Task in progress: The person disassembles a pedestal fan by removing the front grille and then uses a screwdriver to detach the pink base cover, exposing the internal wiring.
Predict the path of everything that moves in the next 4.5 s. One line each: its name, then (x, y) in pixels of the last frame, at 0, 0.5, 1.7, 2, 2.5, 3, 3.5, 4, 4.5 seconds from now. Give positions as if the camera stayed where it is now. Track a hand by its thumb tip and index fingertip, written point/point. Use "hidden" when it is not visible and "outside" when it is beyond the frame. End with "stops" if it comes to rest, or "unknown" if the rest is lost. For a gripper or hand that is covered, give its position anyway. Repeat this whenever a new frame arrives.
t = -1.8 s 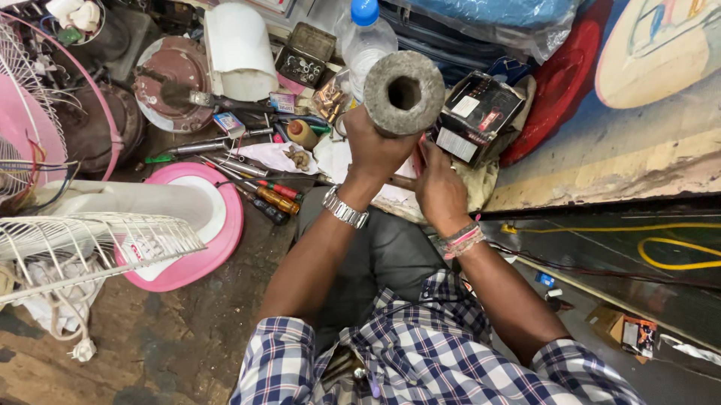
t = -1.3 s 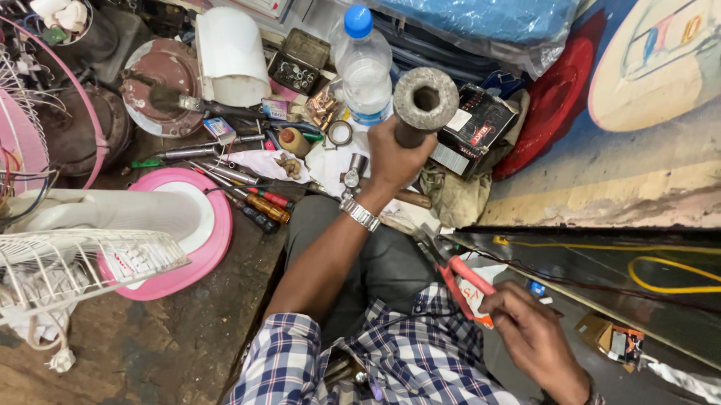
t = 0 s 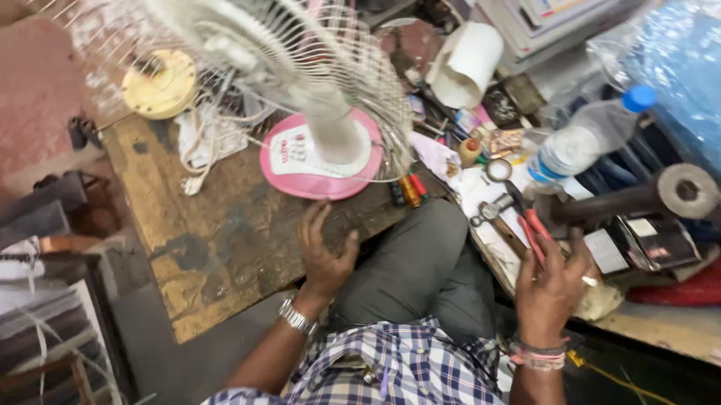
white fan with pink base and wire grille: (315, 96) (293, 124) (303, 114) (299, 123) (261, 176) (238, 150) (228, 157) (231, 153) (226, 147)
left hand: (353, 232)/(328, 207) (370, 192)/(351, 175) (151, 210)/(121, 200) (152, 221)/(127, 204) (89, 255)/(91, 241) (99, 236)/(109, 221) (145, 248)/(152, 225) (174, 239)/(185, 224) (269, 199)/(238, 176)
right hand: (525, 255)/(535, 237) (391, 253)/(384, 241) (304, 163)/(313, 103) (301, 174)/(312, 116) (279, 218)/(280, 157) (259, 202)/(236, 128) (258, 205)/(229, 137) (253, 181)/(262, 158) (324, 210)/(322, 195)

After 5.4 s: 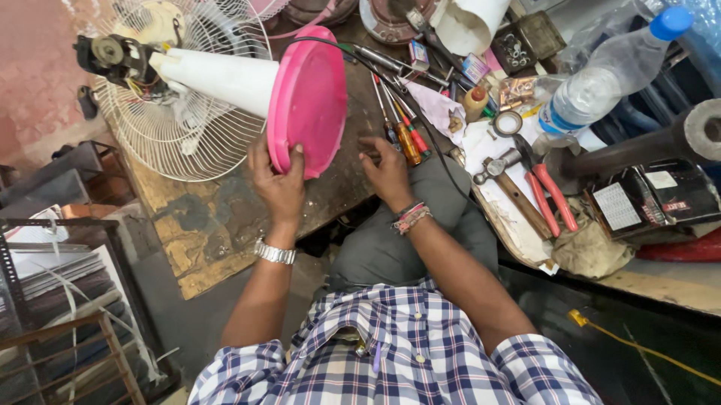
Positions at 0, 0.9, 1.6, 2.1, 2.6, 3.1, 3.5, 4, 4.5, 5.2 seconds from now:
white fan with pink base and wire grille: (216, 79) (224, 64) (214, 77) (208, 87) (209, 82) (207, 79) (209, 82) (211, 86) stops
long screwdriver with amber handle: (400, 126) (400, 126) (403, 125) (393, 121) (405, 159) (401, 131) (403, 139) (405, 140) (405, 142) (407, 148)
left hand: (299, 148)/(275, 130) (309, 86)/(290, 36) (313, 101)/(287, 50) (310, 118)/(281, 60) (301, 130)/(276, 65) (301, 125)/(276, 63) (305, 127)/(280, 65) (306, 125)/(279, 64) (312, 126)/(282, 70) (312, 128)/(291, 70)
right hand: (362, 155)/(363, 140) (368, 149)/(370, 133) (415, 154)/(408, 127) (409, 146)/(408, 132) (463, 175)/(447, 168) (441, 147)/(441, 130) (439, 165)/(440, 143) (470, 130)/(449, 128) (467, 138)/(437, 145) (426, 144)/(415, 159)

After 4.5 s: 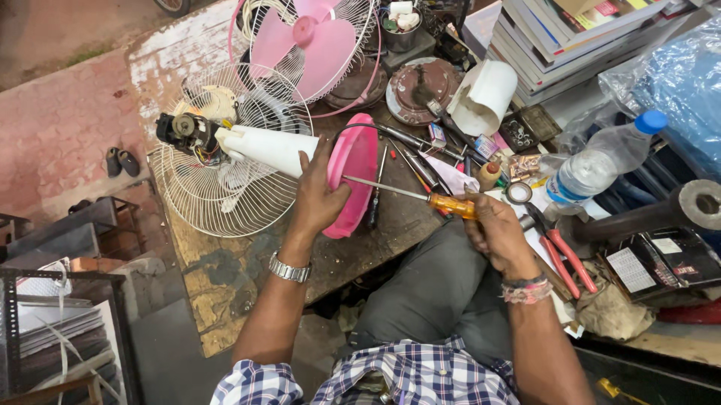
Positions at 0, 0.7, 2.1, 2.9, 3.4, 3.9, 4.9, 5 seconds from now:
right hand: (482, 197)/(455, 203) (445, 201)/(434, 214) (443, 202)/(433, 187) (430, 207)/(429, 186) (440, 182)/(447, 179) (495, 179)/(459, 194) (477, 200)/(477, 183) (490, 188)/(463, 182)

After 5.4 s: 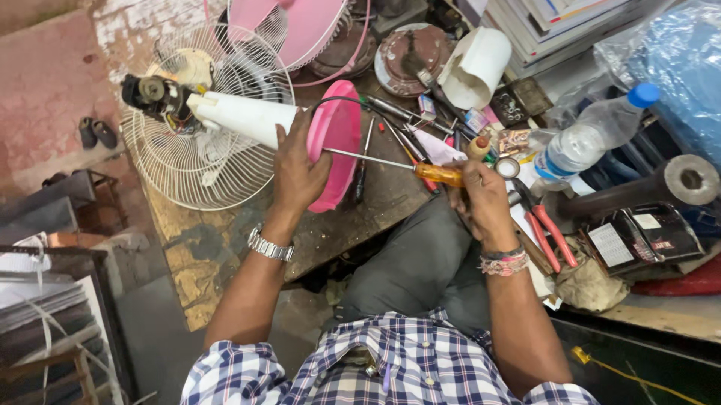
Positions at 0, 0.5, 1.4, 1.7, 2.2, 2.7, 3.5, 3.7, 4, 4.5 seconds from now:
long screwdriver with amber handle: (413, 169) (428, 151) (430, 131) (430, 127) (426, 132) (428, 134) (425, 136) (430, 169) (422, 206) (419, 154)
right hand: (462, 163)/(447, 166) (465, 162)/(463, 156) (462, 147)/(464, 129) (475, 125)/(471, 131) (457, 148)/(456, 130) (469, 136)/(465, 148) (452, 153)/(450, 137) (457, 185)/(455, 174) (443, 216)/(443, 207) (447, 169)/(443, 159)

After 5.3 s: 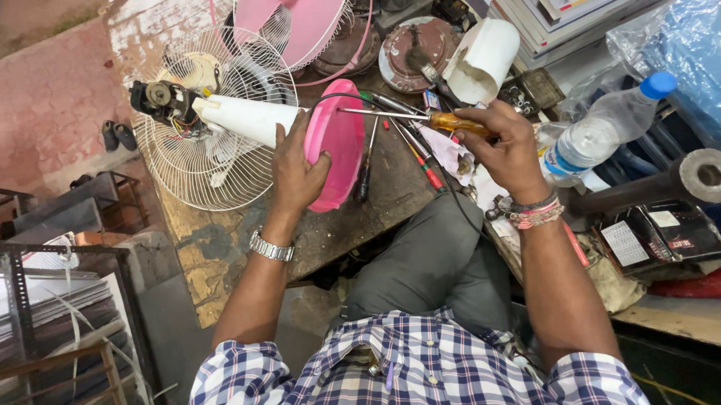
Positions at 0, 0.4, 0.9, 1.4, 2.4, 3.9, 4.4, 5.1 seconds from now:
white fan with pink base and wire grille: (250, 119) (249, 118) (249, 119) (246, 117) (243, 126) (209, 91) (205, 90) (199, 89)
long screwdriver with amber handle: (427, 118) (421, 142) (421, 145) (427, 122) (422, 142) (418, 188) (412, 174) (413, 172)
left hand: (325, 153)/(307, 112) (325, 153)/(306, 111) (324, 154)/(306, 111) (323, 154)/(305, 112) (325, 165)/(305, 122) (287, 93)/(270, 49) (288, 97)/(271, 53) (282, 92)/(262, 47)
right hand: (461, 136)/(462, 112) (448, 154)/(442, 147) (458, 153)/(453, 164) (455, 139)/(459, 130) (459, 141)/(447, 140) (444, 197)/(447, 192) (449, 166)/(446, 188) (437, 189)/(447, 165)

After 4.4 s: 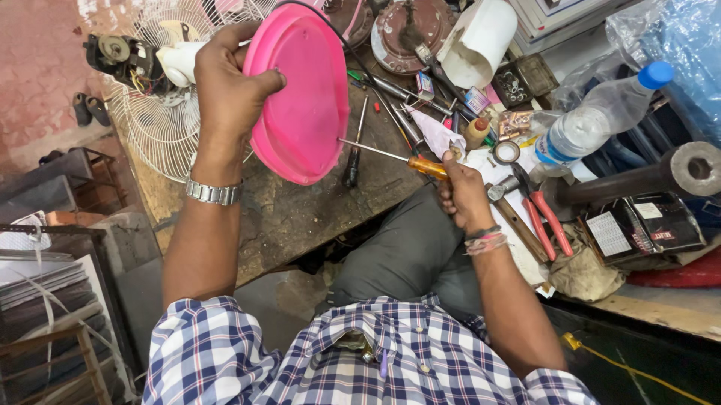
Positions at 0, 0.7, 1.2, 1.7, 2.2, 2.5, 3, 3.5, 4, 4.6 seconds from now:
white fan with pink base and wire grille: (191, 64) (185, 62) (183, 61) (187, 63) (197, 66) (203, 65) (230, 81) (233, 88) (203, 52) (201, 53)
long screwdriver with amber handle: (408, 161) (409, 160) (401, 183) (397, 178) (388, 204) (394, 194) (388, 196) (388, 191) (396, 170) (395, 171)
left hand: (282, 75)/(264, 26) (275, 69)/(254, 19) (274, 63)/(254, 14) (278, 70)/(260, 22) (283, 76)/(261, 29) (285, 83)/(265, 37) (306, 121)/(252, 80) (323, 175)/(313, 161) (311, 152)/(298, 134) (310, 154)/(303, 136)
right hand: (446, 154)/(441, 177) (433, 177)/(444, 153) (429, 194)/(429, 187) (426, 182)/(421, 175) (405, 220)/(415, 208) (406, 213)/(404, 193) (396, 205)/(396, 195) (405, 204)/(407, 180) (425, 177)/(424, 169) (433, 178)/(434, 158)

